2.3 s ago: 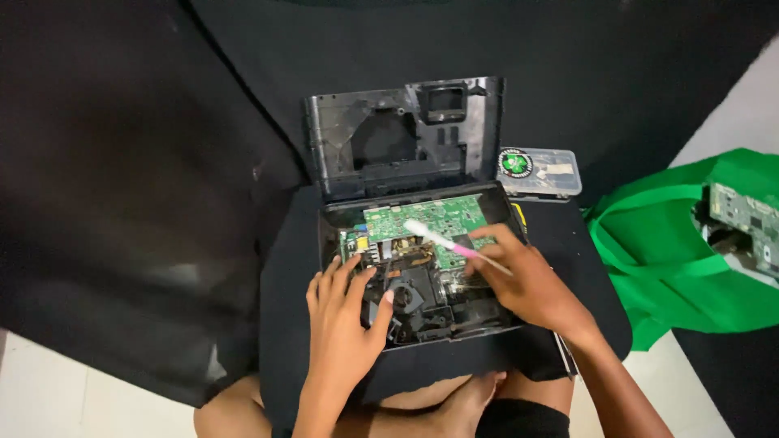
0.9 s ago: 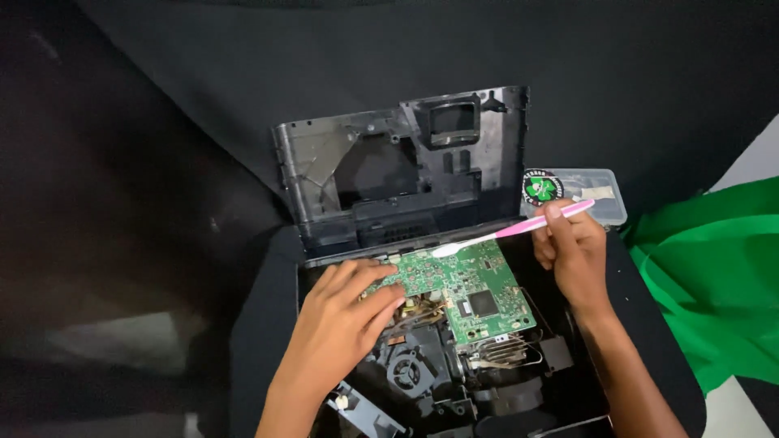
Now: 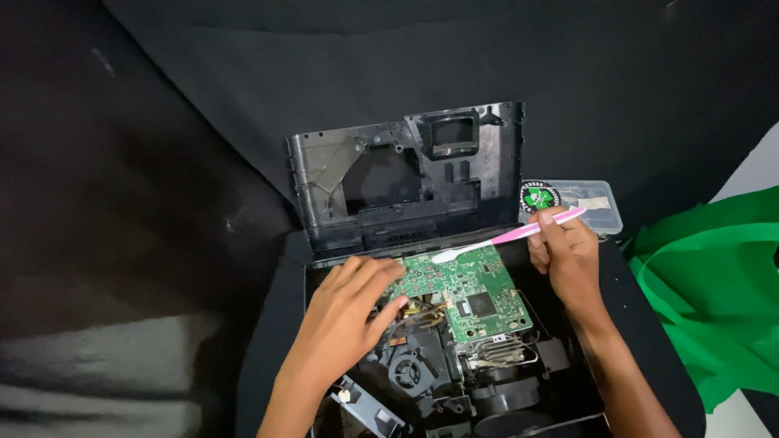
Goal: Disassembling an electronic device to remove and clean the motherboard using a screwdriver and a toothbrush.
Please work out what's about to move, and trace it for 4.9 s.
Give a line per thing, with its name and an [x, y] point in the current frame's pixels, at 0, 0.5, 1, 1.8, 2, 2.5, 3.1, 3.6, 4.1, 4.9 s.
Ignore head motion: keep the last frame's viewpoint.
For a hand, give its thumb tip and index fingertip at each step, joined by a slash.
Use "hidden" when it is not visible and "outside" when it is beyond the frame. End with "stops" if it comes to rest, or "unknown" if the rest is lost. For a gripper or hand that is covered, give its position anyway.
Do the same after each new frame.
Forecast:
pink and white toothbrush: [509, 236] [509, 233] [634, 213] [579, 265] [567, 276] stops
left hand: [403, 300]/[403, 272] [402, 298]/[401, 285] [403, 308]/[402, 278] [377, 307]/[364, 271] [379, 304]/[371, 278] [384, 310]/[373, 267] [384, 309]/[372, 270] [385, 311]/[367, 271] [381, 314]/[371, 277] [381, 311]/[357, 308]
right hand: [541, 215]/[532, 229] [546, 210]/[533, 224] [680, 184]/[665, 206] [530, 277]/[558, 293] [509, 294]/[522, 310] [473, 344]/[517, 286] [508, 329]/[510, 291] [519, 327]/[510, 315] [532, 332]/[528, 312] [525, 310]/[525, 302]

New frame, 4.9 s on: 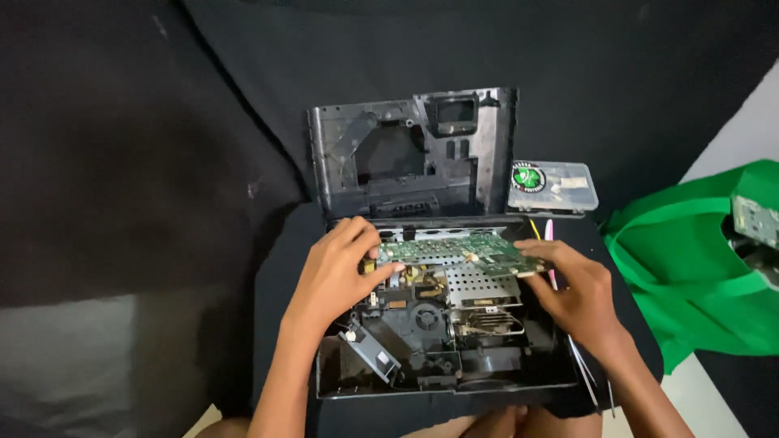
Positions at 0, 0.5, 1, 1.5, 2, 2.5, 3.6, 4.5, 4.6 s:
green motherboard: [465, 253] [465, 263] [458, 253] [466, 265] [476, 292] [478, 290] [466, 271] [456, 263] [457, 261]
left hand: [393, 265]/[373, 261] [382, 266]/[371, 265] [365, 257]/[373, 241] [372, 251]/[386, 227] [408, 322]/[386, 276] [410, 319]/[393, 271] [419, 295]/[399, 225] [395, 274]/[387, 225] [395, 273]/[387, 226]
right hand: [517, 264]/[518, 256] [518, 303]/[517, 272] [511, 282]/[522, 239] [526, 288]/[558, 222] [523, 303]/[560, 254] [529, 298]/[549, 260] [516, 260]/[500, 226] [521, 241]/[495, 218] [522, 241]/[496, 218]

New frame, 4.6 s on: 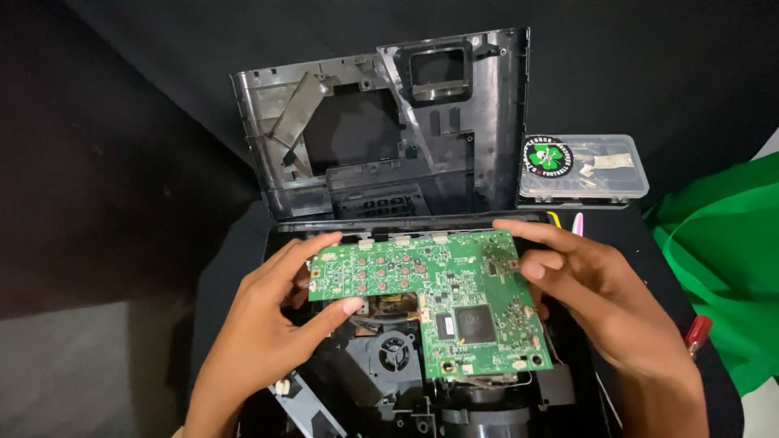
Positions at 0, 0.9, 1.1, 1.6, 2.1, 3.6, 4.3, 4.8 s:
green motherboard: [438, 285] [436, 268] [436, 265] [432, 319] [431, 318] [434, 298] stops
left hand: [352, 302]/[344, 237] [350, 305]/[324, 235] [342, 298]/[279, 212] [320, 296]/[297, 322] [317, 292]/[295, 317] [358, 329]/[357, 281] [356, 337]/[352, 262] [355, 335]/[350, 252]
right hand: [529, 259]/[496, 222] [527, 278]/[531, 204] [529, 284]/[549, 213] [532, 317]/[541, 335] [525, 320]/[538, 333] [525, 300]/[531, 310] [528, 308]/[489, 233] [524, 310]/[489, 239]

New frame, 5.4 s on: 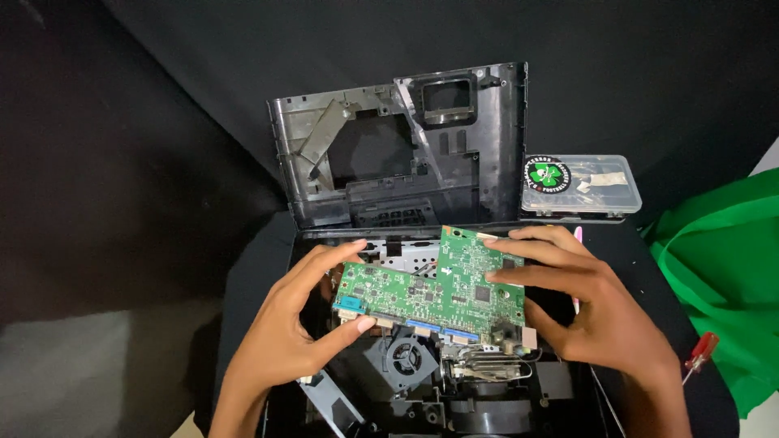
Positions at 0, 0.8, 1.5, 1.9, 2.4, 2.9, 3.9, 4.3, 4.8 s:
pink and white toothbrush: [578, 290] [578, 290] [589, 322] [653, 340] [714, 276] [519, 317] [551, 281] [585, 258] [598, 295]
green motherboard: [443, 293] [438, 303] [442, 312] [444, 312] [445, 311] [444, 311] [441, 312] [440, 278] [433, 295]
left hand: [369, 318]/[365, 242] [366, 337]/[376, 289] [367, 350]/[372, 298] [364, 345]/[373, 295] [364, 344]/[374, 291] [367, 343]/[376, 292] [371, 338]/[377, 289] [347, 280]/[355, 295] [323, 265]/[312, 316]
right hand: [520, 302]/[485, 280] [612, 291]/[581, 275] [604, 313]/[596, 304] [669, 330]/[663, 324] [742, 319]/[728, 294] [565, 295]/[546, 297] [613, 268]/[600, 276] [646, 259]/[612, 248] [655, 291]/[630, 267]

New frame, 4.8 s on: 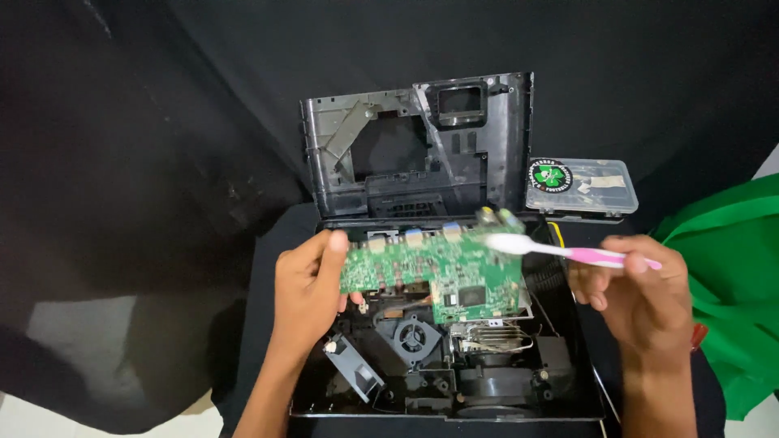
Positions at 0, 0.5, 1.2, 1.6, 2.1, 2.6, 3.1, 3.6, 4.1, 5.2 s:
pink and white toothbrush: [577, 254] [540, 246] [524, 261] [527, 260] [513, 251] [505, 243] [516, 234] [516, 238] stops
green motherboard: [438, 268] [443, 260] [439, 259] [440, 257] [441, 254] [446, 258] [455, 256] [454, 256] [460, 256] [465, 271]
left hand: [343, 238]/[331, 284] [366, 239]/[375, 251] [386, 268]/[369, 258] [390, 268]/[370, 254] [402, 283]/[371, 258] [399, 255]/[376, 250] [414, 262]/[376, 255] [425, 274]/[379, 254] [442, 250]/[373, 253] [415, 298]/[396, 260]
right hand: [633, 266]/[611, 245] [597, 253]/[569, 246] [577, 261]/[553, 256] [582, 261]/[556, 255] [561, 252]/[541, 250] [553, 246]/[530, 240] [569, 242]/[546, 234] [569, 248]/[547, 239] stops

